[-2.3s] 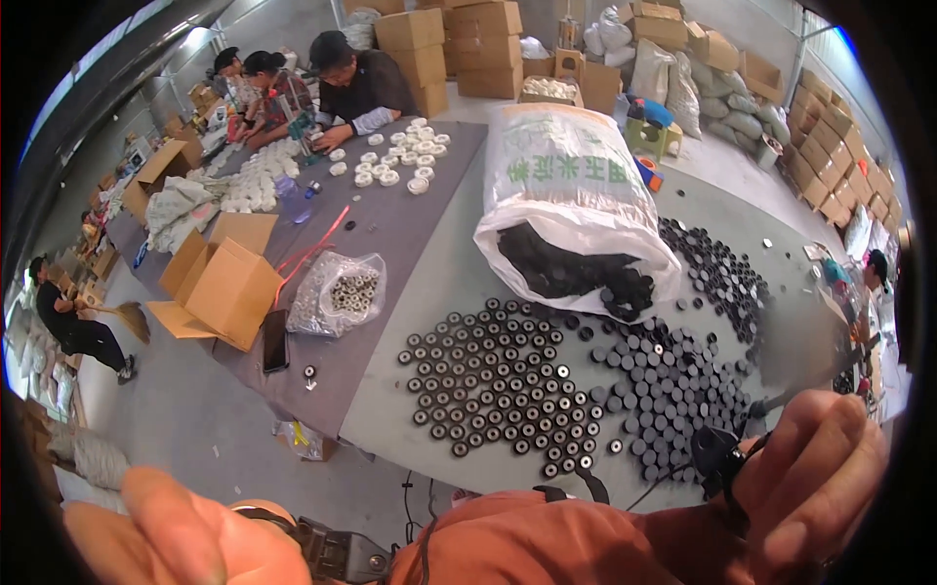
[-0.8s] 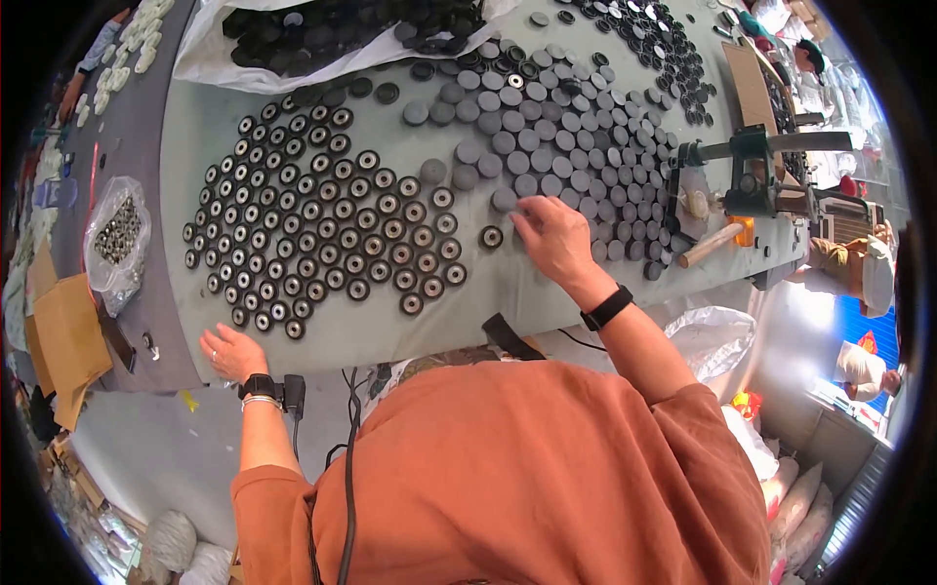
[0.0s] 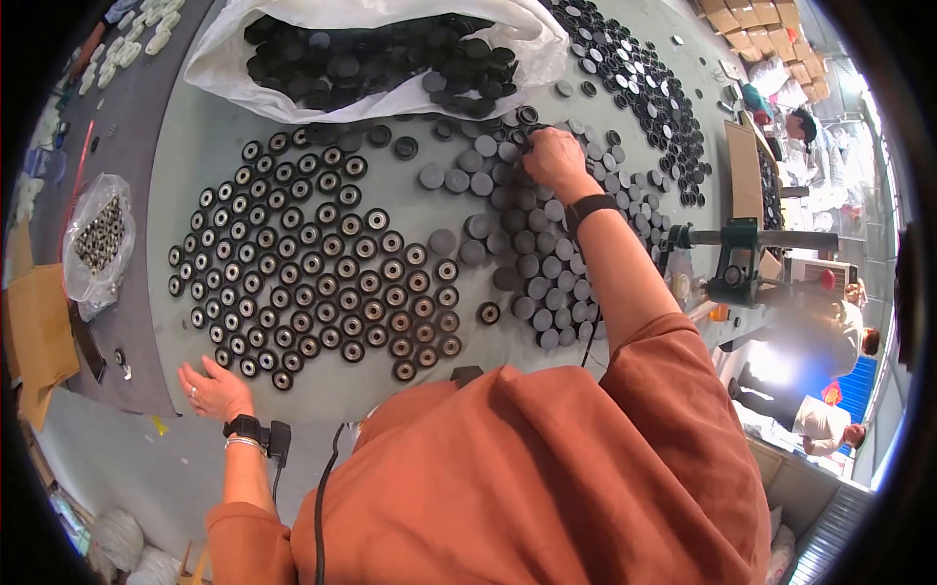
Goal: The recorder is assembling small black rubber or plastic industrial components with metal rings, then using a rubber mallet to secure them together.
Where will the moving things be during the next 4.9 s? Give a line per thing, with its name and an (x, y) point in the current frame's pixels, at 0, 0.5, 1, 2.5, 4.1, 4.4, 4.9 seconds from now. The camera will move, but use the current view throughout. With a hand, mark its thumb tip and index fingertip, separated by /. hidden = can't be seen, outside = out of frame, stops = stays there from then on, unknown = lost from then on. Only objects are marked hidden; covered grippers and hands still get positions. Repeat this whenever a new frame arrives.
round black plastic cap: (533, 137) (396, 212) (476, 147) hidden hidden hidden hidden
round black plastic cap: hidden hidden hidden (420, 160) (460, 174) (360, 158) hidden
right hand: (537, 155)/(539, 147) (398, 214)/(403, 191) (484, 166)/(488, 145) (428, 154)/(430, 144) (453, 195)/(450, 189) (363, 177)/(366, 173) (469, 49)/(482, 39)

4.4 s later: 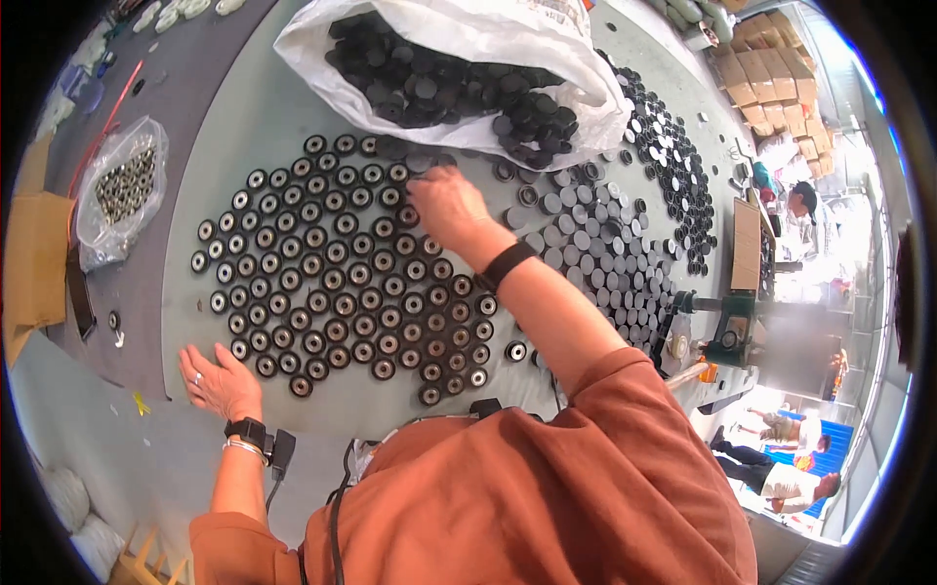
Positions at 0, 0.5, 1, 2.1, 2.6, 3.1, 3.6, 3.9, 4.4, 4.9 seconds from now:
black wheel with metal bearing: (430, 246) (430, 246) (430, 246) (430, 246) (430, 246) (430, 246) hidden hidden hidden (436, 273)
round black plastic cap: hidden hidden hidden hidden hidden (479, 158) (429, 243) (428, 244) (433, 242) (435, 265)
round black plastic cap: hidden hidden (465, 99) (459, 218) (510, 230) hidden hidden hidden hidden hidden
right hand: (417, 200)/(420, 197) (534, 101)/(546, 94) (464, 93)/(470, 82) (476, 258)/(461, 223) (524, 250)/(519, 241) (473, 164)/(477, 153) (447, 273)/(431, 247) (441, 280)/(433, 259) (449, 248)/(454, 234) (436, 282)/(445, 257)

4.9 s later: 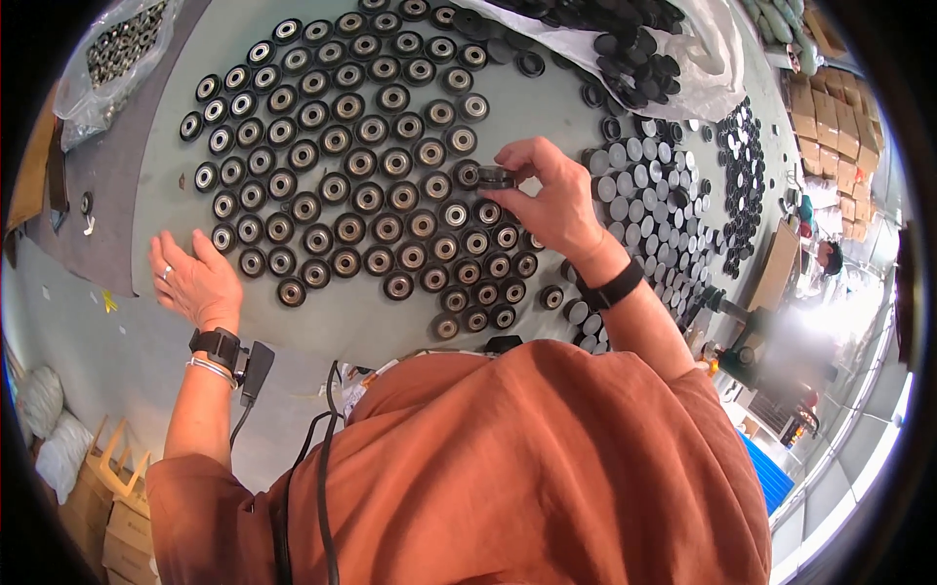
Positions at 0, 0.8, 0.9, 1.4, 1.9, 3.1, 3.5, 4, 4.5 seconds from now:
orange mallet with wooden handle: (695, 371) (695, 371) (695, 371) (695, 371) (695, 371) (695, 371) (695, 371) (703, 372) (669, 449)
black wheel with metal bearing: (495, 183) (501, 218) (489, 222) (472, 331) (484, 396) (526, 368) (519, 352) (516, 337) (509, 326)
round black plastic cap: (495, 174) (501, 203) (503, 227) (485, 332) (489, 393) (545, 326) (559, 328) stops
right hand: (490, 194)/(510, 168) (495, 230)/(512, 193) (500, 240)/(504, 198) (495, 329)/(472, 298) (505, 390)/(477, 379) (558, 322)/(552, 315) (556, 335)/(567, 326) (671, 362)/(663, 361) (621, 453)/(632, 438)

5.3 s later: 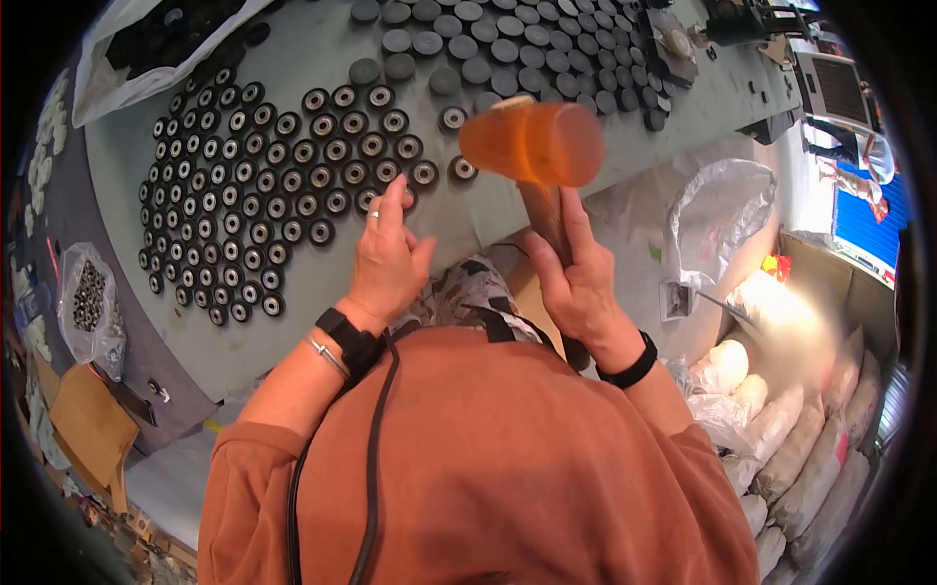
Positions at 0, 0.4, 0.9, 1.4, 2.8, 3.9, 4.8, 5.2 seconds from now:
orange mallet with wooden handle: (539, 178) (599, 191) (488, 116) (726, 133) (700, 79) stops
black wheel with metal bearing: (463, 168) (463, 168) (463, 168) (457, 172) (428, 174) hidden hidden hidden
round black plastic cap: (496, 149) (496, 149) (496, 149) (496, 149) (462, 159) (401, 130) hidden hidden
round black plastic cap: hidden hidden hidden hidden hidden (238, 57) (208, 81) (330, 34)
left hand: (426, 240)/(401, 179) (436, 193)/(433, 163) (432, 163)/(427, 151) (460, 194)/(462, 159) (434, 240)/(431, 230) (406, 233)/(390, 227) (393, 227)/(380, 209) (385, 223)/(371, 201)
right hand: (533, 241)/(566, 172) (584, 242)/(608, 194) (503, 183)/(513, 128) (724, 122)/(718, 125) (481, 185)/(468, 157) (413, 142)/(408, 122) (214, 91)/(222, 69) (321, 51)/(327, 36)

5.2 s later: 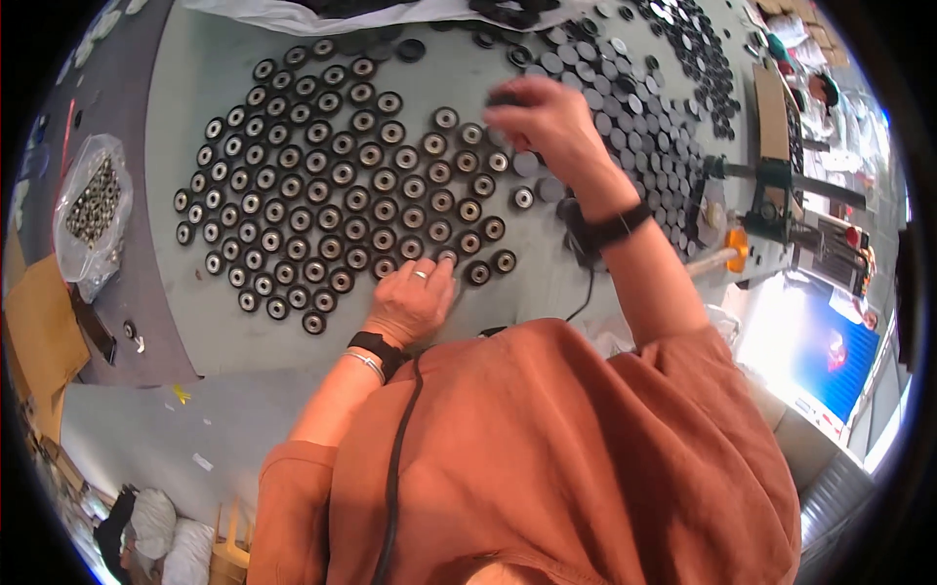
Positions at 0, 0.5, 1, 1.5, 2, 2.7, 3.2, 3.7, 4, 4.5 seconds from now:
round black plastic cap: (502, 102) (529, 197) (524, 200) (492, 94) (401, 49) hidden hidden hidden hidden hidden
round black plastic cap: hidden hidden hidden hidden hidden (429, 71) (479, 137) (480, 139) (497, 126) (519, 56)
right hand: (490, 116)/(494, 98) (530, 217)/(532, 198) (524, 222)/(523, 201) (488, 102)/(490, 93) (415, 62)/(415, 49) (455, 59)/(432, 68) (487, 148)/(490, 130) (478, 162)/(482, 136) (495, 145)/(500, 126) (517, 52)/(535, 53)

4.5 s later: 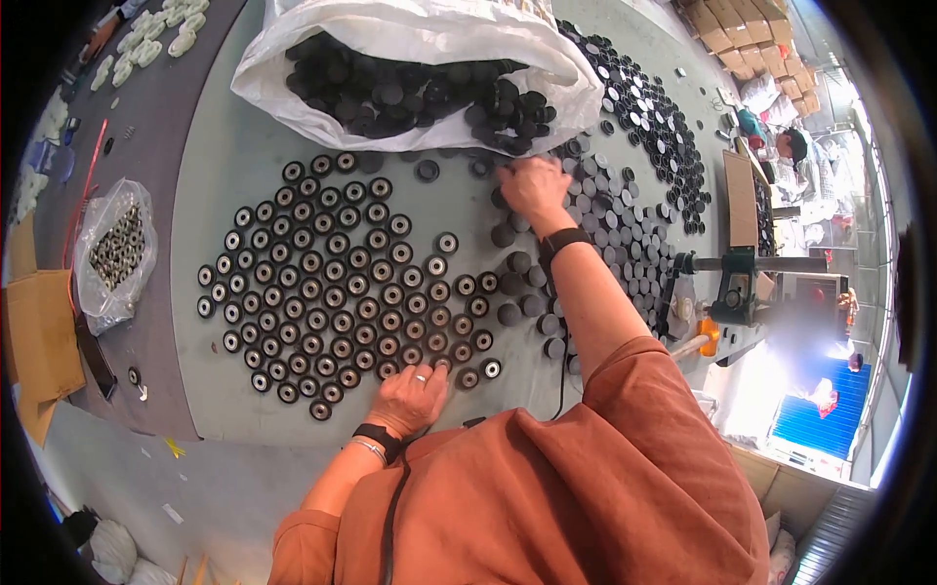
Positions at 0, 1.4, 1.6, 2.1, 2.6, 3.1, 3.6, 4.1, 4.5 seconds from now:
round black plastic cap: hidden hidden (504, 146) (462, 213) (442, 241) stops
round black plastic cap: hidden hidden hidden hidden hidden (503, 174) (489, 249) (487, 277) (486, 280)
right hand: (500, 173)/(516, 172) (515, 152)/(521, 151) (504, 146)/(506, 141) (462, 222)/(461, 205) (462, 268)/(446, 243) (502, 177)/(510, 175) (493, 264)/(490, 249) (503, 306)/(491, 282) (500, 306)/(489, 284)

